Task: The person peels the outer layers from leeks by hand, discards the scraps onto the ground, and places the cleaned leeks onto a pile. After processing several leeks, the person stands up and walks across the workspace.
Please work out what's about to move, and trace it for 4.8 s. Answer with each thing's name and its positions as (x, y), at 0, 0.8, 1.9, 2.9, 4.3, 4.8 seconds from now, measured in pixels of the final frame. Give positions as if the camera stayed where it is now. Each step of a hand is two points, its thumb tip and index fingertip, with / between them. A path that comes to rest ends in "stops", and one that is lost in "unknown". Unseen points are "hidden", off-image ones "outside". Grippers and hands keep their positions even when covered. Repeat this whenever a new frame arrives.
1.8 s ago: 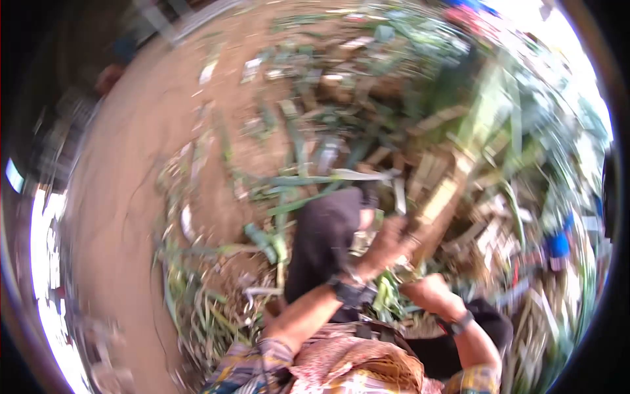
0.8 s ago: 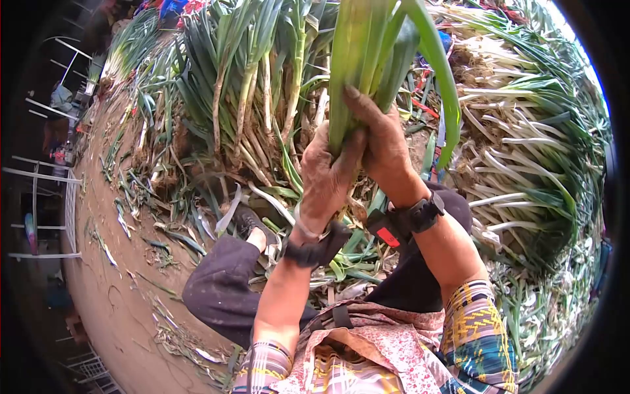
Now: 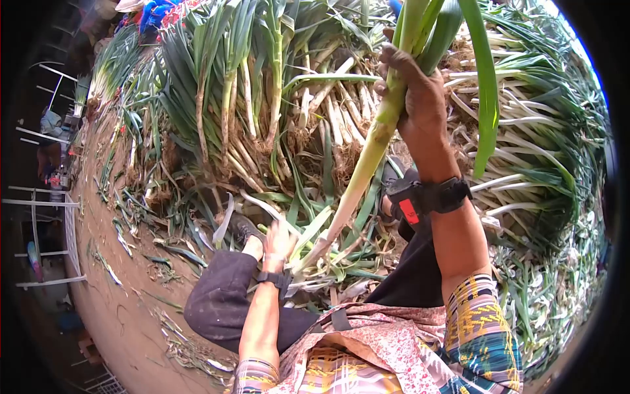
leek with long green leaves: (389, 113) (412, 105) (423, 112) (515, 17) hidden hidden
slender leek with pale green leaves: (277, 79) (277, 79) (277, 79) (277, 79) (328, 145) (371, 123)
left hand: (298, 231)/(284, 218) (288, 263)/(284, 261) (274, 268)/(291, 251) (347, 194)/(344, 188) (335, 235)/(328, 210) (328, 218)/(328, 221)
right hand: (388, 50)/(389, 48) (442, 41)/(440, 43) (444, 82)/(442, 66) (512, 48)/(504, 44) (304, 105)/(297, 105) (364, 80)/(355, 81)

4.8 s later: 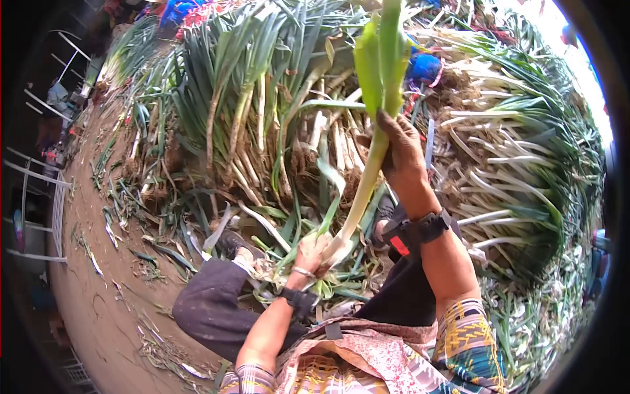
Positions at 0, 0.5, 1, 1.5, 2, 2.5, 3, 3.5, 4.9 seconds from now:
slender leek with pale green leaves: (377, 153) (420, 202) (429, 193) (381, 185) (288, 211) (306, 175) (345, 173) (361, 174) (360, 172)
left hand: (327, 236)/(325, 239) (288, 255)/(285, 259) (336, 275)/(338, 239) (342, 268)/(363, 237) (274, 327)/(282, 292) (235, 295)/(208, 268) (317, 228)/(314, 212) (348, 200)/(346, 191) (348, 204)/(338, 184)
right hand: (383, 116)/(374, 115) (470, 146)/(461, 124) (486, 126)/(477, 122) (383, 121)/(381, 128) (277, 161)/(283, 170) (291, 134)/(295, 131) (363, 123)/(349, 119) (369, 126)/(362, 122) (387, 119)/(370, 119)

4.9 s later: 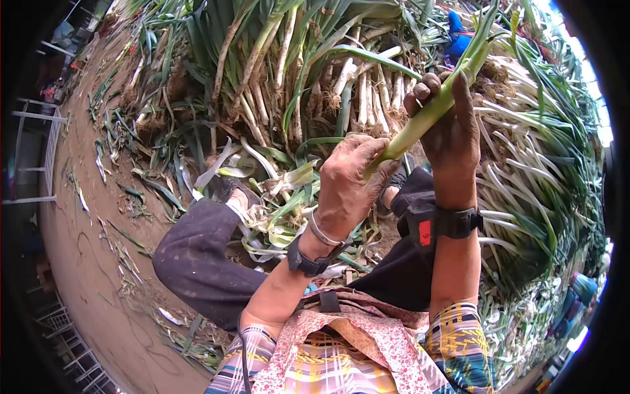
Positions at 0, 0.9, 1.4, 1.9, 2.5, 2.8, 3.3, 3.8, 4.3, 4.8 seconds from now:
slender leek with pale green leaves: (413, 130) (434, 156) (439, 157) (451, 164) (529, 124) (572, 134) hidden hidden hidden hidden
thick leek with dark green leaves: (349, 67) (349, 67) (349, 67) (349, 67) (349, 67) (349, 67) (352, 56) (389, 77) (378, 119) (389, 79)
left hand: (391, 163)/(384, 137) (169, 197)/(166, 186) (367, 198)/(365, 182) (209, 198)/(198, 177) (409, 187)/(414, 155) (367, 207)/(367, 199) (358, 78)/(345, 61) (386, 164)/(379, 163) (289, 269)/(279, 247) (373, 218)/(363, 205)
right hand: (463, 80)/(442, 74) (516, 102)/(503, 108) (524, 105)/(491, 67) (544, 128)/(521, 86) (550, 158)/(543, 114) (600, 156)/(597, 150) (509, 123)/(501, 111) (454, 105)/(444, 101) (424, 60)/(404, 58) (440, 60)/(427, 60)

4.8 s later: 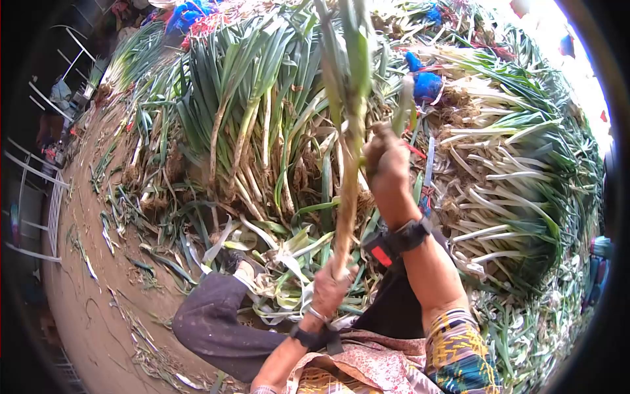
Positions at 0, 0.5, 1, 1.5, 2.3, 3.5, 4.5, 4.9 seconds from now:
thick leek with dark green leaves: (352, 148) (331, 170) (366, 172) (381, 181) (368, 188) (365, 158) (325, 176) (339, 187)
left hand: (357, 268)/(348, 258) (312, 295)/(300, 283) (344, 172)/(347, 171) (309, 271)/(304, 263) (340, 299)/(338, 294) (339, 243)/(321, 228) (307, 264)/(334, 272) (315, 269)/(334, 303)
right hand: (383, 125)/(373, 129) (354, 128)/(340, 123) (358, 137)/(354, 133) (389, 135)/(383, 130) (358, 144)/(362, 139) (385, 131)/(360, 135) (337, 140)/(309, 149) (311, 207)/(302, 203)

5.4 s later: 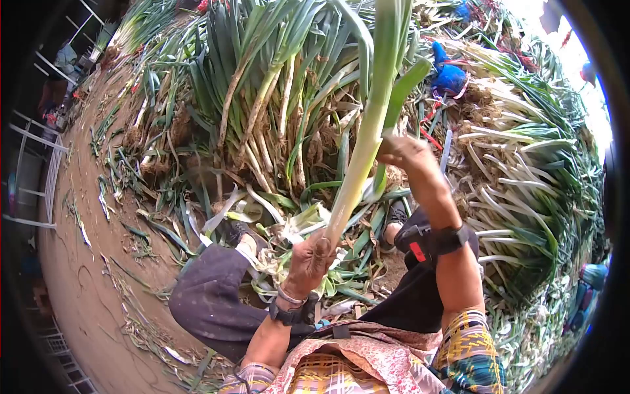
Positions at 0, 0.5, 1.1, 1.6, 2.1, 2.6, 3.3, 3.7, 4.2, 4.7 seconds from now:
thick leek with dark green leaves: (367, 146) (391, 156) (414, 157) (419, 171) (433, 174) (445, 195) (436, 182) (444, 173) (462, 159) (487, 128)
left hand: (325, 243)/(340, 246) (377, 174)/(370, 162) (360, 213)/(355, 199) (351, 235)/(335, 198) (380, 215)/(378, 210) (303, 235)/(289, 207) (358, 233)/(363, 240) (151, 310)/(163, 306) (378, 280)/(376, 239) (382, 251)/(374, 225)
right hand: (395, 137)/(372, 139) (398, 127)/(395, 124) (437, 114)/(436, 112) (465, 112)/(454, 111) (475, 118)/(454, 111) (523, 146)/(475, 103) (467, 118)/(451, 108) (497, 117)/(496, 125) (490, 125)/(481, 113) (484, 121)/(475, 129)

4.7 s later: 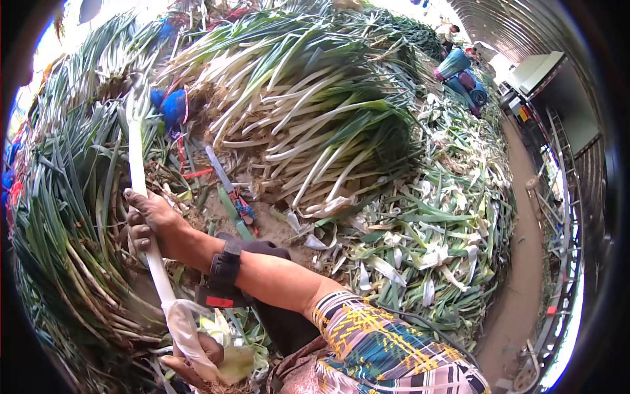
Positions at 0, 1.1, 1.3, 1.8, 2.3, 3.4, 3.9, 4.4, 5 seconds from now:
thick leek with dark green leaves: (139, 187) (168, 223) (240, 202) (411, 196) (302, 286) (295, 393) (302, 390) (335, 288) (471, 194)
left hand: (179, 358)/(166, 342) outside/(191, 385) (275, 381)/(259, 368) (344, 385)/(338, 372) outside outside outside outside (319, 392)/(314, 392)
right hand: (129, 190)/(134, 201) (159, 258)/(163, 236) (242, 301)/(237, 263) (430, 274)/(408, 234) (356, 373)/(320, 332) (328, 314)/(295, 325) (342, 321)/(331, 329) (315, 291)/(303, 278) (494, 296)/(480, 219)

